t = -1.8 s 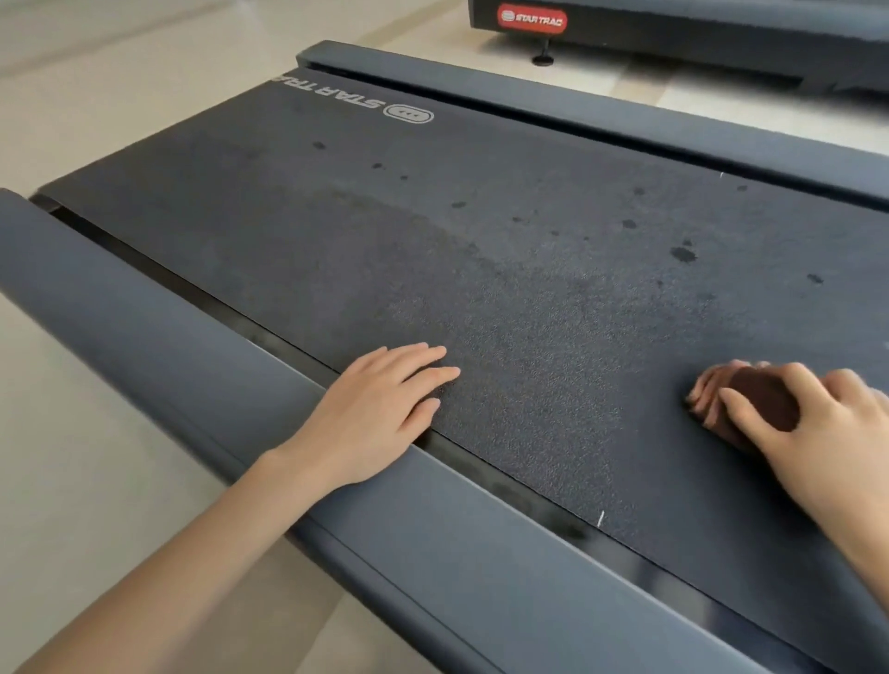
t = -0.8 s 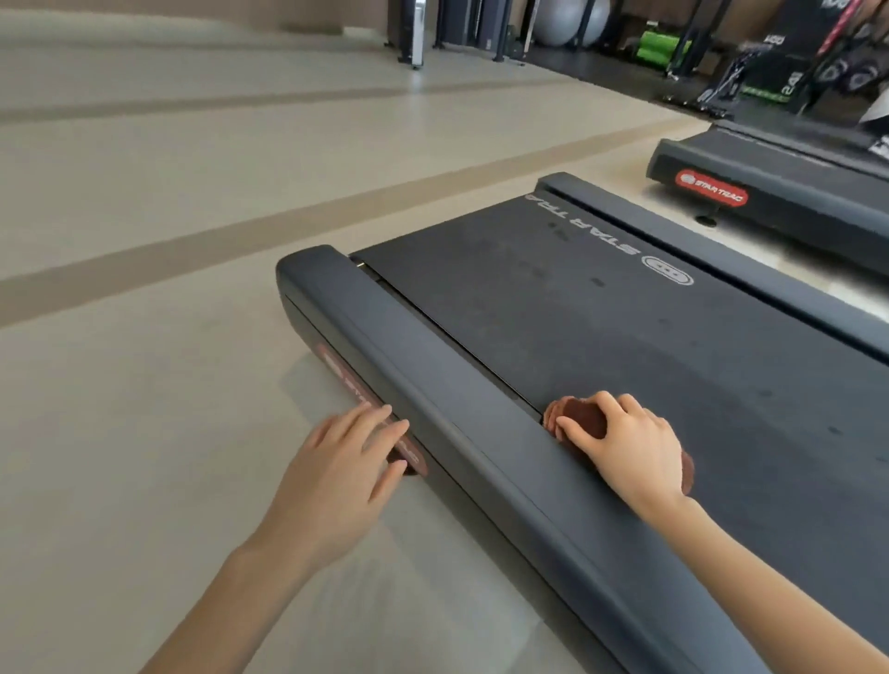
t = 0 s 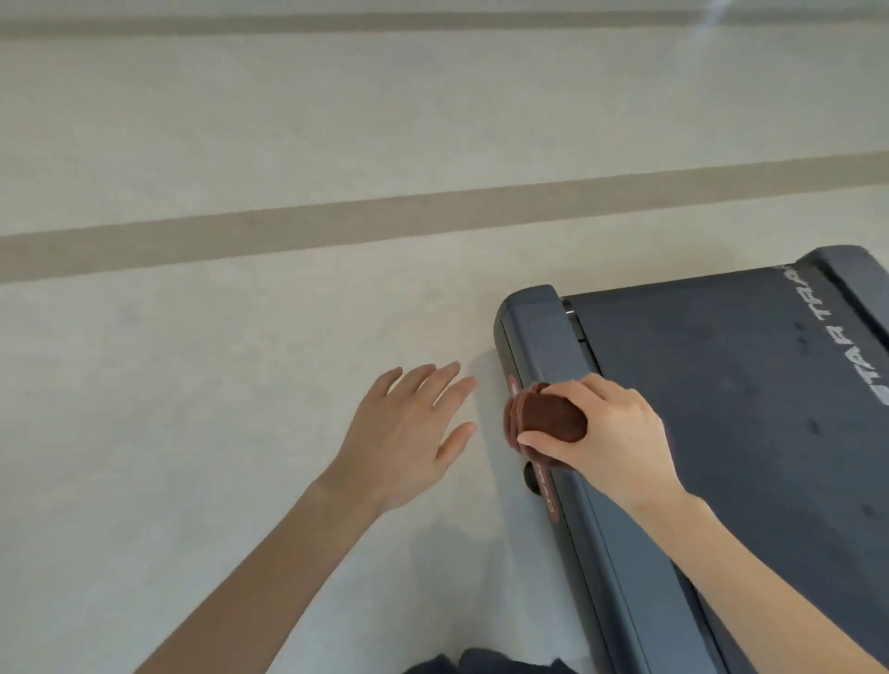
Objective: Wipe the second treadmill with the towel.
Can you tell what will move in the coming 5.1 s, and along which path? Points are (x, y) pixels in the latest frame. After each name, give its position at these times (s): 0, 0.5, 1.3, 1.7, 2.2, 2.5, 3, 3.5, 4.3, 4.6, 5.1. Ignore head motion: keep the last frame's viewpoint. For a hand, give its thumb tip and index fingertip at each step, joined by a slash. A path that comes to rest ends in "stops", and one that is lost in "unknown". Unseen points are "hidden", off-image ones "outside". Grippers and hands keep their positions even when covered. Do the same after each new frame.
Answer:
brown folded towel: (550, 418) hidden hidden hidden hidden outside outside outside outside outside outside

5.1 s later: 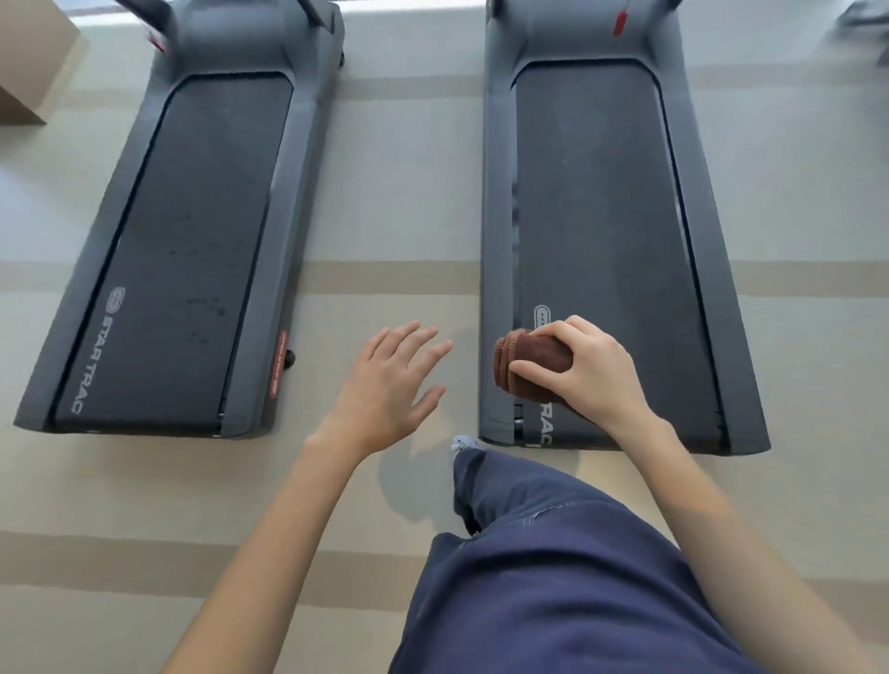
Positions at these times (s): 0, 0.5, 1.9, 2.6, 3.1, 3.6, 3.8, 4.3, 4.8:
brown folded towel: (536, 357) (582, 263) (559, 386) (559, 390) (622, 383) (596, 385) (632, 386) (615, 387) (576, 370)
left hand: (439, 384)/(439, 352) (486, 254)/(501, 237) (526, 326)/(544, 324) (553, 350)/(568, 350) stops
right hand: (514, 363)/(531, 343) (558, 260)/(582, 257) (553, 375)/(565, 388) (557, 384)/(564, 394) (622, 375)/(632, 387) (596, 379)/(604, 389) (632, 379)/(643, 391) (612, 382)/(626, 393) (575, 365)/(583, 372)

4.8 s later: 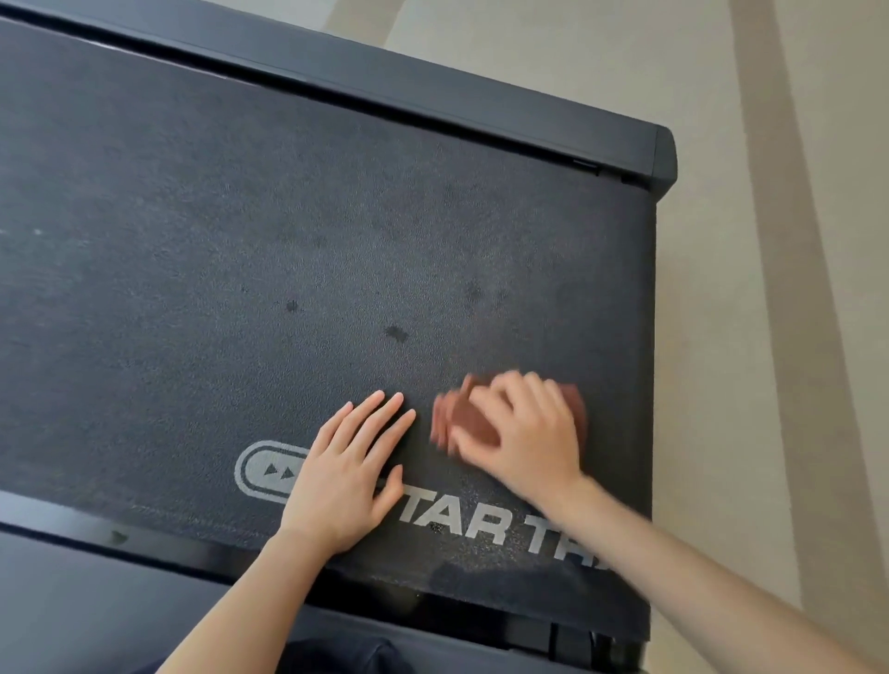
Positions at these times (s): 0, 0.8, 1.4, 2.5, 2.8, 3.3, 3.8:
brown folded towel: (475, 416) (450, 289) (461, 499) (422, 567) (379, 418) (400, 385) (366, 408)
left hand: (398, 464)/(406, 412) (396, 463)/(406, 412) (383, 464)/(380, 417) (290, 469)/(305, 419) (256, 450)/(272, 402) (256, 442)/(274, 395) (253, 442)/(273, 395)
right hand: (463, 416)/(484, 398) (445, 291)/(470, 274) (445, 506)/(466, 473) (402, 588)/(417, 525) (363, 429)/(371, 388) (385, 389)/(392, 353) (359, 422)/(362, 385)

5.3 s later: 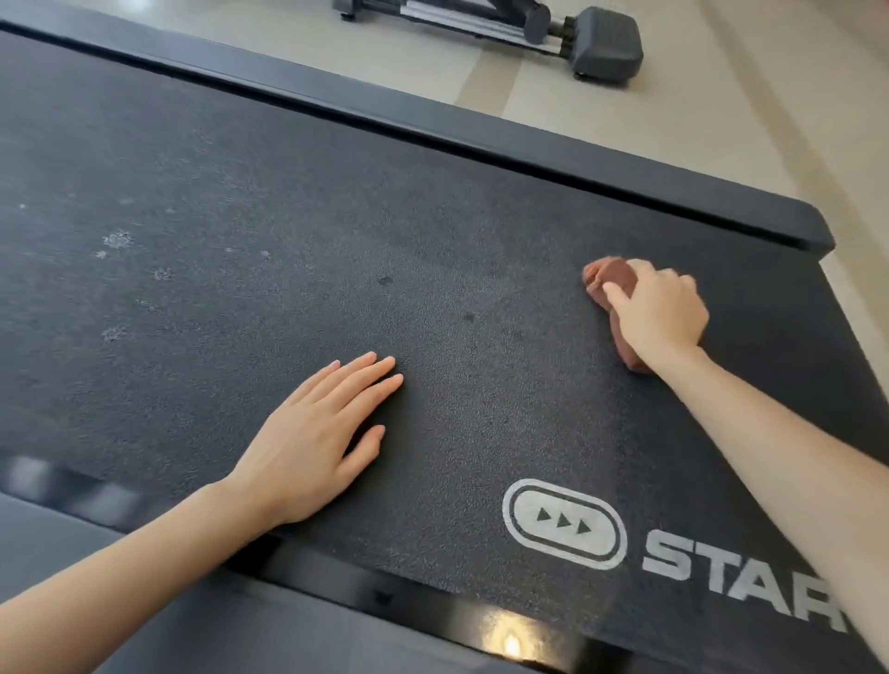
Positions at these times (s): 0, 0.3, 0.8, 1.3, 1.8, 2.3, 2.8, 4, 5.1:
brown folded towel: (617, 286) (478, 301) (564, 486) (445, 570) (364, 526) (384, 380) (344, 536) (288, 515) (373, 473)
left hand: (384, 422)/(398, 379) (383, 424)/(396, 382) (381, 440)/(389, 390) (333, 450)/(358, 396) (296, 430)/(323, 382) (281, 425)/(310, 380) stops
right hand: (614, 278)/(637, 262) (470, 304)/(481, 275) (558, 494)/(565, 441) (434, 578)/(431, 514) (344, 560)/(334, 521) (368, 378)/(365, 349) (326, 558)/(325, 509) (254, 536)/(280, 468) (355, 482)/(370, 441)

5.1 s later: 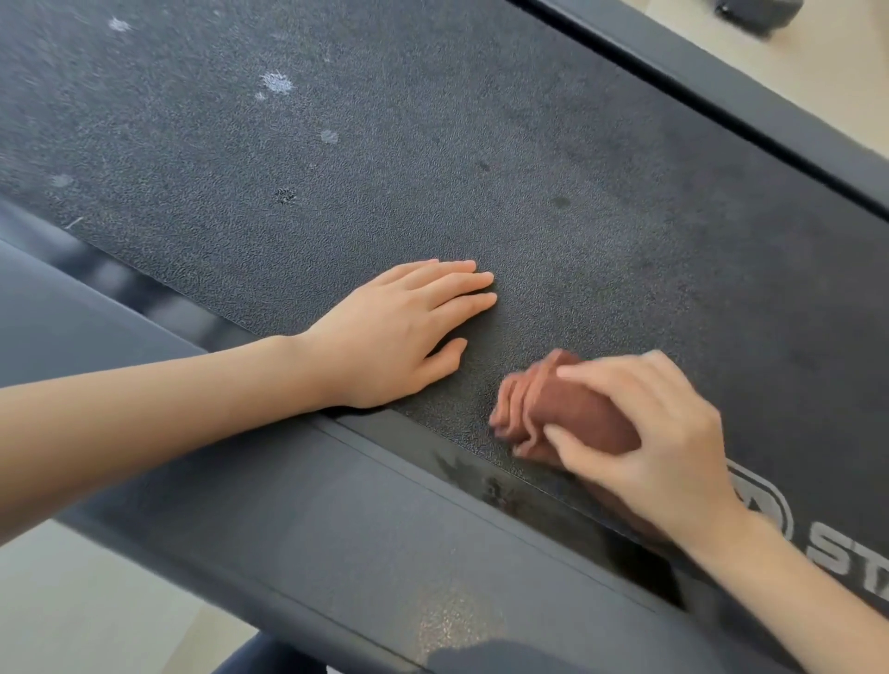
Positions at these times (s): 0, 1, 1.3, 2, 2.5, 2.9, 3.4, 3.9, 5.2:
brown folded towel: (569, 410) (635, 166) (557, 189) (495, 141) (530, 172) (453, 347) (489, 253) (487, 248) (451, 211)
left hand: (465, 336)/(482, 293) (461, 337)/(481, 297) (463, 339)/(483, 299) (316, 306)/(347, 280) (315, 305)/(347, 282) (315, 305)/(347, 283) (313, 304)/(345, 281) (315, 303)/(347, 281) (274, 291)/(301, 245)
right hand: (551, 415)/(562, 376) (621, 154)/(649, 145) (544, 187)/(566, 164) (482, 132)/(507, 119) (513, 167)/(531, 144) (436, 362)/(434, 309) (474, 262)/(478, 219) (466, 260)/(467, 219) (429, 206)/(434, 182)

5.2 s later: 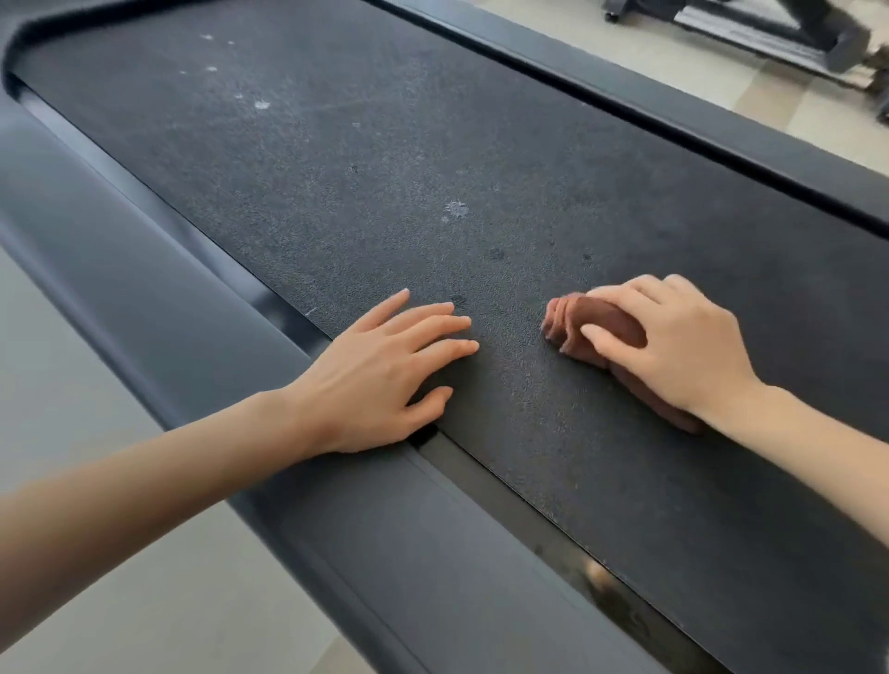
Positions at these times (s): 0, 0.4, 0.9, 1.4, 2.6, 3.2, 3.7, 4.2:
brown folded towel: (604, 327) (523, 396) (585, 225) (529, 226) (479, 390) (416, 358) (354, 290) (307, 263)
left hand: (446, 384)/(467, 344) (395, 323)/(386, 264) (392, 324)/(385, 269) (406, 375)/(411, 298) (371, 285)/(380, 246) (289, 248)/(323, 220) (273, 233)/(317, 206) (245, 234)/(303, 213)
right hand: (586, 322)/(588, 298) (508, 401)/(506, 359) (572, 217)/(592, 204) (511, 225)/(527, 203) (458, 396)/(458, 359) (400, 359)/(407, 323) (336, 291)/(353, 265) (290, 263)/(302, 228)

